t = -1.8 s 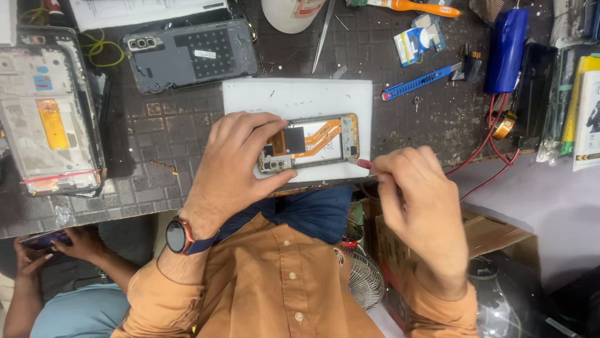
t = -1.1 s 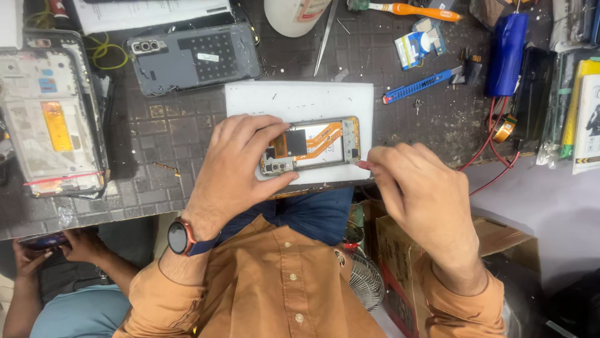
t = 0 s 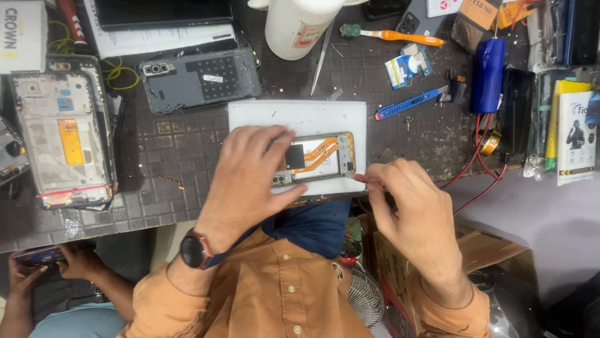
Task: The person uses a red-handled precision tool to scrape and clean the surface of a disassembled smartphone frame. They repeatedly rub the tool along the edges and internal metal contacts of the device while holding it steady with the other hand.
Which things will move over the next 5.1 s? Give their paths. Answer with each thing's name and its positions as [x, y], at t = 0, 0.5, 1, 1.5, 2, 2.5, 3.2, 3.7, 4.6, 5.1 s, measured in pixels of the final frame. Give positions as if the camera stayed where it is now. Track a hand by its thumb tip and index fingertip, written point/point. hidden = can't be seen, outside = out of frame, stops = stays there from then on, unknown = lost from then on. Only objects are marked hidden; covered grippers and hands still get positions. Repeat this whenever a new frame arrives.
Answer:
red precision screwdriver: [372, 181] [390, 187] [441, 207] [431, 195] [407, 182] [392, 184] [378, 182] [376, 179] [381, 181] [378, 177]
opened smartphone frame with orange flex cables: [307, 159] [312, 159] [318, 191] [321, 173] [310, 160] [306, 156] stops
left hand: [300, 190]/[290, 135] [324, 185]/[317, 139] [343, 205]/[302, 161] [329, 195]/[314, 143] [323, 185]/[320, 144] [320, 187]/[337, 133] [321, 185]/[337, 133] [322, 186]/[337, 133] [319, 183]/[336, 132] [319, 182]/[334, 133]
right hand: [372, 182]/[369, 175] [397, 187]/[407, 179] [459, 206]/[472, 211] [447, 201]/[461, 197] [423, 186]/[426, 180] [380, 178]/[423, 176] [369, 180]/[397, 175] [367, 184]/[389, 173] [383, 189]/[382, 164] [375, 188]/[375, 163]

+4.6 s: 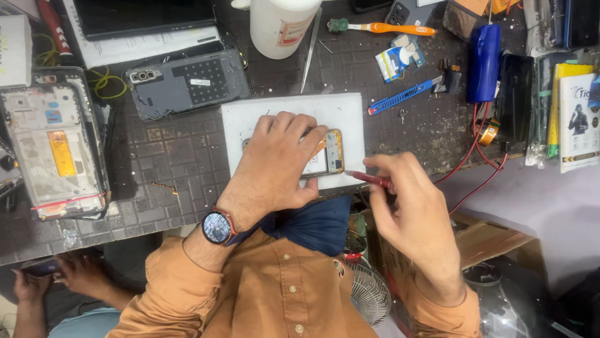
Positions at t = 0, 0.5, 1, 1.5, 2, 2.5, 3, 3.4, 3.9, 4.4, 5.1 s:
red precision screwdriver: [371, 178] [367, 174] [366, 174] [365, 176] [368, 173] [380, 165] [331, 171] [321, 174] [315, 178] [290, 182] [290, 183]
left hand: [311, 183]/[324, 130] [311, 182]/[322, 132] [310, 181]/[322, 132] [309, 181]/[322, 131] [310, 180]/[321, 131] [334, 173]/[333, 164] [219, 87]/[223, 59] [242, 117]/[227, 83] [250, 146]/[242, 123] [270, 185]/[246, 134] [278, 200]/[246, 138]
right hand: [374, 186]/[371, 161] [365, 186]/[363, 160] [366, 173]/[376, 163] [368, 177]/[368, 163] [370, 173]/[372, 163] [386, 165]/[401, 156] [319, 174]/[352, 152] [305, 177]/[337, 159] [301, 180]/[326, 168] [293, 183]/[279, 167] [292, 186]/[302, 181]

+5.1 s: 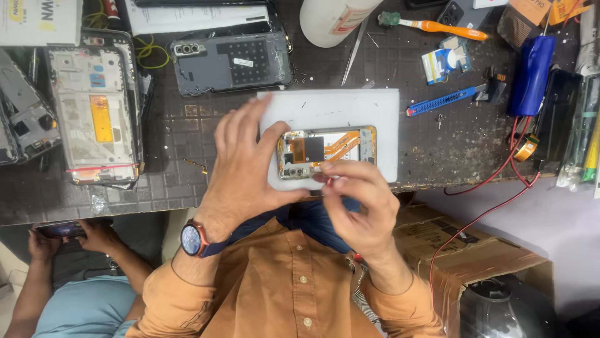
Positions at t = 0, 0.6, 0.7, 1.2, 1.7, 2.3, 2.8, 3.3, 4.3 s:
red precision screwdriver: [326, 179] [332, 186] [330, 188] [333, 187] [336, 189] [335, 189] [335, 191] [334, 191] [353, 167]
left hand: [306, 193]/[284, 126] [307, 195]/[285, 130] [307, 195]/[285, 130] [307, 194]/[284, 129] [305, 197]/[285, 128] [306, 197]/[286, 129] [307, 197]/[285, 129] [306, 196]/[286, 130] [309, 188]/[300, 160]
right hand: [326, 183]/[341, 180] [317, 195]/[349, 192] [318, 188]/[348, 190] [328, 188]/[355, 184] [328, 196]/[359, 197] [335, 191]/[364, 191] [328, 199]/[355, 200] [328, 193]/[359, 194] [355, 168]/[389, 166]

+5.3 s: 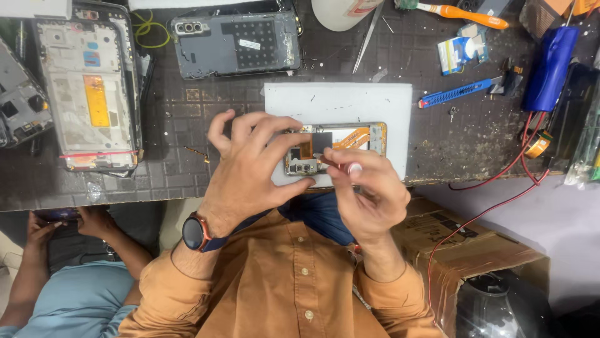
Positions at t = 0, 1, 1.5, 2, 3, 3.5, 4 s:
left hand: [311, 184]/[304, 140] [309, 185]/[296, 120] [308, 186]/[296, 120] [309, 187]/[298, 122] [309, 186]/[299, 125] stops
right hand: [332, 165]/[354, 166] [333, 167]/[373, 171] [339, 172]/[370, 169] [338, 166]/[373, 168] [344, 160]/[375, 160] [335, 173]/[370, 171] [350, 166]/[379, 165]

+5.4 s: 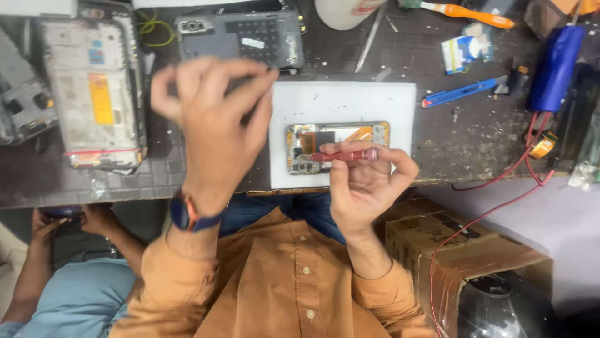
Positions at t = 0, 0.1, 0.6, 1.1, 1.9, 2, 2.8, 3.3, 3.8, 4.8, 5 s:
red precision screwdriver: [341, 156] [342, 155] [339, 147] [309, 151] [313, 145] [311, 145] [314, 145] [314, 147] [309, 145] stops
left hand: [267, 94]/[274, 81] [268, 72]/[273, 59] [269, 73]/[266, 52] [263, 118]/[272, 89] [291, 189]/[282, 124] [268, 176]/[275, 126] [245, 151]/[258, 144] [283, 156]/[299, 132] [277, 158]/[293, 130] [269, 157]/[295, 132] [269, 157]/[295, 132]
right hand: [337, 157]/[379, 147] [338, 157]/[379, 150] [332, 150]/[372, 144] [304, 156]/[325, 153] [300, 146]/[320, 141] [305, 151]/[320, 141] [311, 151]/[331, 143] [298, 151]/[326, 143] [306, 146]/[321, 142] [309, 144]/[326, 140] [301, 147]/[322, 141]

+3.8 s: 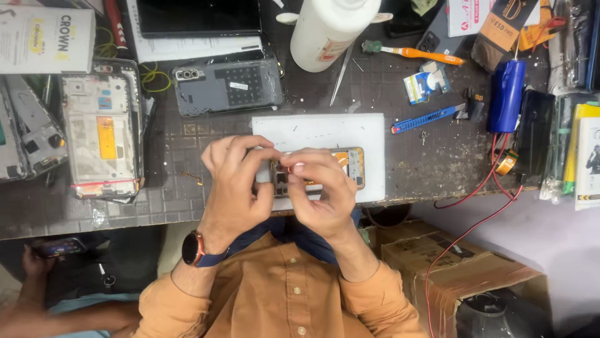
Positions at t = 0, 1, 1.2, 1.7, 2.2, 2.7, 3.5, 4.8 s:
red precision screwdriver: [289, 167] [292, 165] [290, 166] [300, 164] [297, 165] [322, 156] [339, 151] [318, 156]
left hand: [263, 181]/[276, 155] [256, 181]/[278, 157] [256, 181]/[278, 157] [256, 174]/[275, 154] [258, 176]/[274, 153] [280, 168]/[278, 163] [274, 162]/[265, 161] [286, 155]/[280, 151]
right hand: [287, 169]/[299, 164] [291, 167]/[302, 162] [284, 170]/[300, 163] [305, 171]/[316, 163] [294, 169]/[313, 152] [318, 157]/[350, 141] [334, 152]/[366, 139] [315, 157]/[325, 146]

